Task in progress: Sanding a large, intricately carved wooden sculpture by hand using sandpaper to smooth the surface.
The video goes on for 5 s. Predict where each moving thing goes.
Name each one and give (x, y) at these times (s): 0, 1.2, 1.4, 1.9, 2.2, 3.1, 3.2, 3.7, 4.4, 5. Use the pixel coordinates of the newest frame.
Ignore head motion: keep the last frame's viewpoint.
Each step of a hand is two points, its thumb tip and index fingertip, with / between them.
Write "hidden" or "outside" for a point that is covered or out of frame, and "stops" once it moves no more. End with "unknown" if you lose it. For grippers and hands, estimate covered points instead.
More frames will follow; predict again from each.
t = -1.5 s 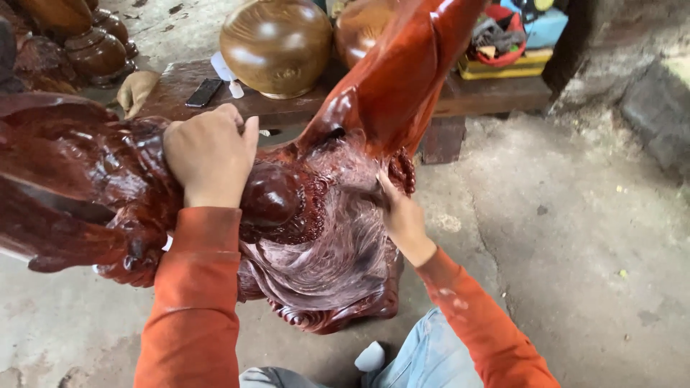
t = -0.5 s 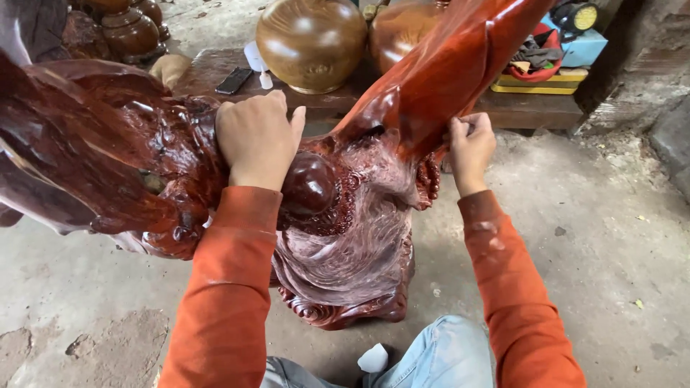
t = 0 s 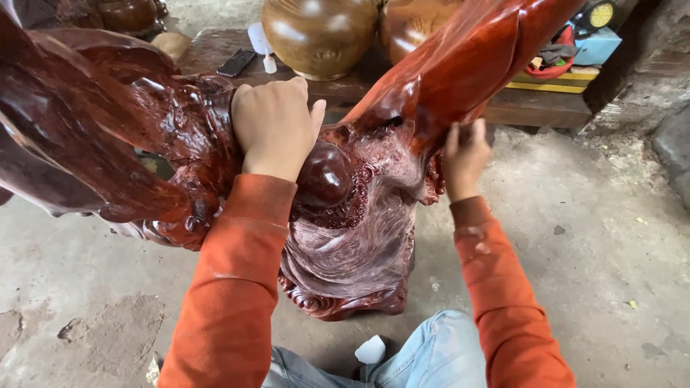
small folded piece of sandpaper: hidden hidden hidden hidden hidden (436, 135) hidden hidden hidden (427, 169)
right hand: (456, 126)/(459, 129) (445, 136)/(454, 133) (434, 144)/(445, 142) (423, 156)/(436, 157) (424, 159)/(432, 163) (439, 136)/(445, 134) (448, 132)/(452, 127) (432, 154)/(436, 159) (451, 131)/(455, 129) (426, 174)/(428, 170)

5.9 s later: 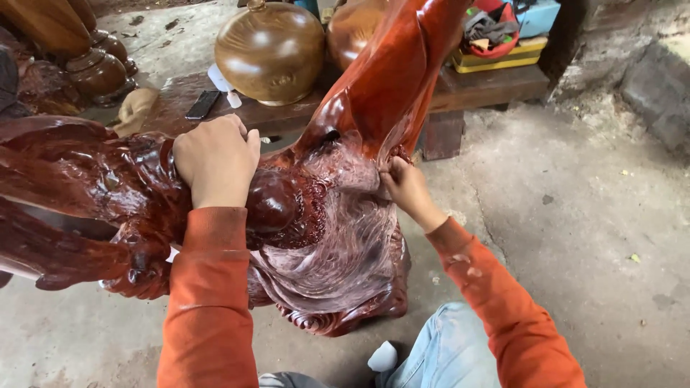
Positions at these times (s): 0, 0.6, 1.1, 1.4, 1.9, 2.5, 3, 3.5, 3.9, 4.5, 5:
small folded piece of sandpaper: (383, 168) (382, 156) (381, 158) (387, 198) (392, 165) (390, 181) (387, 158) (382, 163) (382, 174) (382, 170) (375, 180)
right hand: (381, 176)/(385, 175) (380, 159)/(383, 159) (381, 163)/(383, 164) (389, 203)/(390, 196) (393, 168)/(391, 163) (388, 183)/(387, 179) (389, 162)/(389, 159) (381, 166)/(380, 165) (379, 180)/(377, 180) (386, 173)/(385, 171) (374, 187)/(372, 185)

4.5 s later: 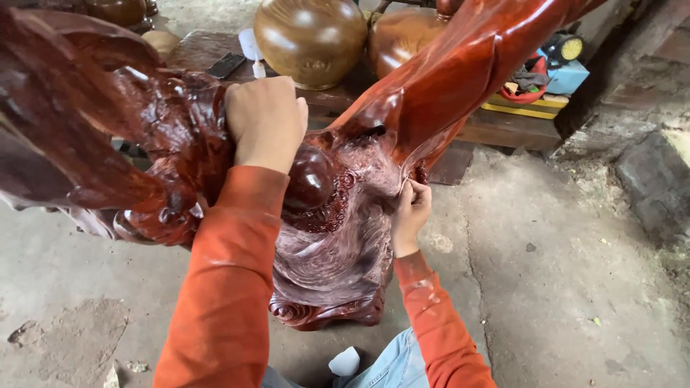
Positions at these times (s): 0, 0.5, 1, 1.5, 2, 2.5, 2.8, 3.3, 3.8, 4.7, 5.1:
small folded piece of sandpaper: (405, 180) (398, 187) (401, 172) (403, 171) hidden hidden hidden hidden hidden hidden (373, 179)
right hand: (408, 183)/(407, 181) (395, 194)/(393, 192) (398, 177)/(397, 177) (405, 176)/(404, 174) (375, 165)/(377, 164) (369, 178)/(374, 173) (369, 179)/(372, 173) (370, 165)/(374, 159) (362, 186)/(369, 182) (380, 174)/(377, 178) (376, 183)/(372, 180)

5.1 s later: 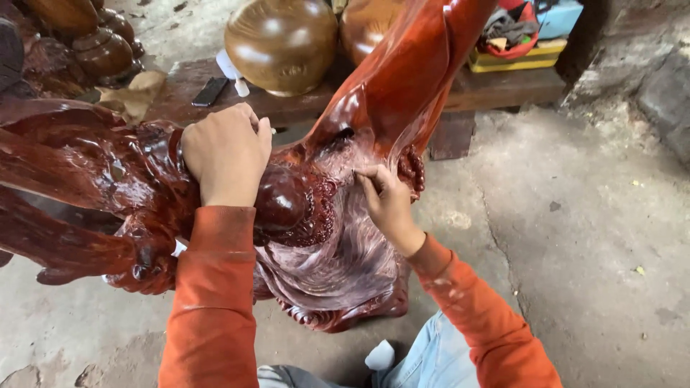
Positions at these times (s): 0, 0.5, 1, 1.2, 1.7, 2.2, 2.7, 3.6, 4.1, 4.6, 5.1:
small folded piece of sandpaper: (355, 172) (363, 145) (360, 148) (379, 194) (410, 267) (408, 288) (392, 252) (352, 202) (352, 194) (344, 195) (345, 210)
left hand: (260, 124)/(251, 134) (258, 122)/(252, 135) (257, 123)/(252, 135) (257, 128)/(250, 140) (283, 171)/(269, 180) (344, 271)/(351, 248) (328, 257)/(327, 244) (322, 270)/(329, 254) (321, 270)/(328, 255) stops
right hand: (358, 176)/(354, 174) (363, 147)/(363, 150) (364, 152)/(361, 153) (372, 165)/(369, 168) (405, 267)/(407, 271) (405, 287)/(405, 285) (382, 245)/(385, 245) (351, 202)/(351, 198) (353, 196)/(352, 191) (344, 199)/(343, 192) (346, 209)/(343, 206)

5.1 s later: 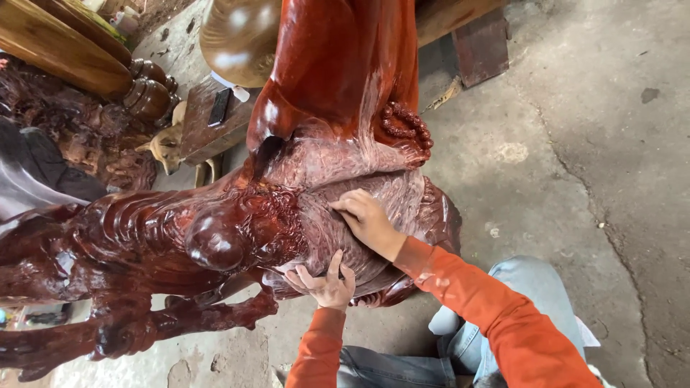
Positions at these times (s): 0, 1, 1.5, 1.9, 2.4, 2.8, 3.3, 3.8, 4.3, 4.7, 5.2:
small folded piece of sandpaper: (335, 209) (329, 210) (333, 217) (335, 217) (333, 208) (334, 217) (333, 217) (337, 229) (343, 247) (344, 242) (375, 277)
left hand: (342, 263)/(341, 250) (344, 264)/(342, 251) (342, 264)/(340, 251) (343, 265)/(340, 252) (343, 265)/(342, 253) (342, 264)/(341, 252) (340, 265)/(339, 252) (340, 263)/(340, 251) (344, 259)/(340, 254) (342, 264)/(345, 258) (357, 289)/(349, 280)
right hand: (338, 207)/(332, 206) (331, 211)/(326, 209) (338, 217)/(331, 217) (339, 217)/(333, 217) (337, 210)/(330, 208) (338, 218)/(332, 219) (337, 216)/(337, 218) (337, 220)/(335, 222) (341, 236)/(344, 239) (345, 230)/(345, 233) (372, 271)/(374, 269)

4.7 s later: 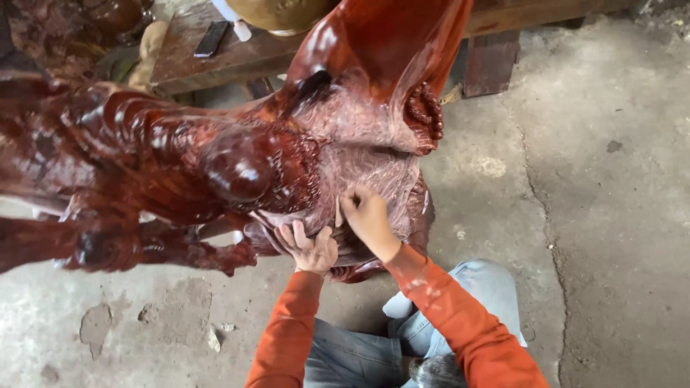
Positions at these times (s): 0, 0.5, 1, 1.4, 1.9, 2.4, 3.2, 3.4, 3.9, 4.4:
small folded piece of sandpaper: (339, 212) (355, 254) (365, 315) (399, 297) (406, 288) (405, 291) (399, 288) (401, 286) (405, 285) (413, 279)
left hand: (325, 234)/(331, 229) (335, 262)/(331, 251) (371, 314)/(370, 307) (381, 301)/(367, 278) (387, 230)/(378, 190) (388, 225)/(396, 198) (397, 247)/(405, 227) (408, 242)/(408, 239) (372, 259)/(385, 249) (315, 282)/(324, 269)
right hand: (344, 200)/(342, 203) (354, 248)/(355, 247) (386, 305)/(385, 305) (406, 302)/(402, 309) (414, 292)/(411, 300) (414, 293)/(412, 301) (408, 291)/(407, 295) (410, 289)/(410, 292) (409, 287)/(411, 287) (415, 281)/(413, 273)

